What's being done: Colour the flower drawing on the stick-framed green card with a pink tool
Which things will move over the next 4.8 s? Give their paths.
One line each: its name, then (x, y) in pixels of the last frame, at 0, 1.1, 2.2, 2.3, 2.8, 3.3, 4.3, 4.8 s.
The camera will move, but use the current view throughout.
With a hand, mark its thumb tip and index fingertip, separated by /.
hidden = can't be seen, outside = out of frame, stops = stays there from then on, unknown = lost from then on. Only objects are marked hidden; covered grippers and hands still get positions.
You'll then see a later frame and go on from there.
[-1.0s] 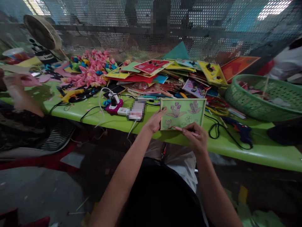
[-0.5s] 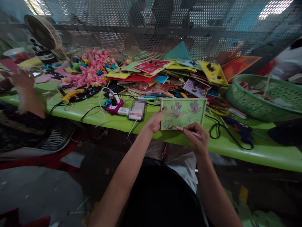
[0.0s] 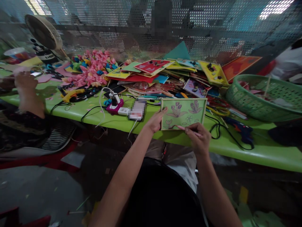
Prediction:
pink colouring pen: (190, 131) (183, 132) (182, 132) (181, 132) (184, 133) (183, 132) (184, 133) (182, 132)
right hand: (186, 128)/(187, 131) (177, 132)/(178, 133) (176, 131)/(177, 132) (175, 132)/(176, 132) (180, 131)/(182, 134) (177, 131)/(179, 133) (179, 132)/(180, 134) (175, 131)/(177, 132)

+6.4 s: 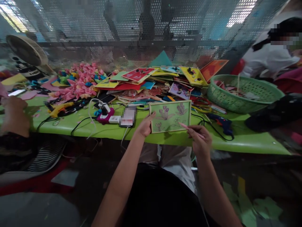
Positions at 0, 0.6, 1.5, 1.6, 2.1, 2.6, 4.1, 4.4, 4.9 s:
left hand: (158, 111)/(159, 111) (157, 112)/(158, 113) (158, 117)/(156, 112) stops
right hand: (188, 129)/(189, 128) (194, 127)/(195, 125) (189, 131)/(189, 127) stops

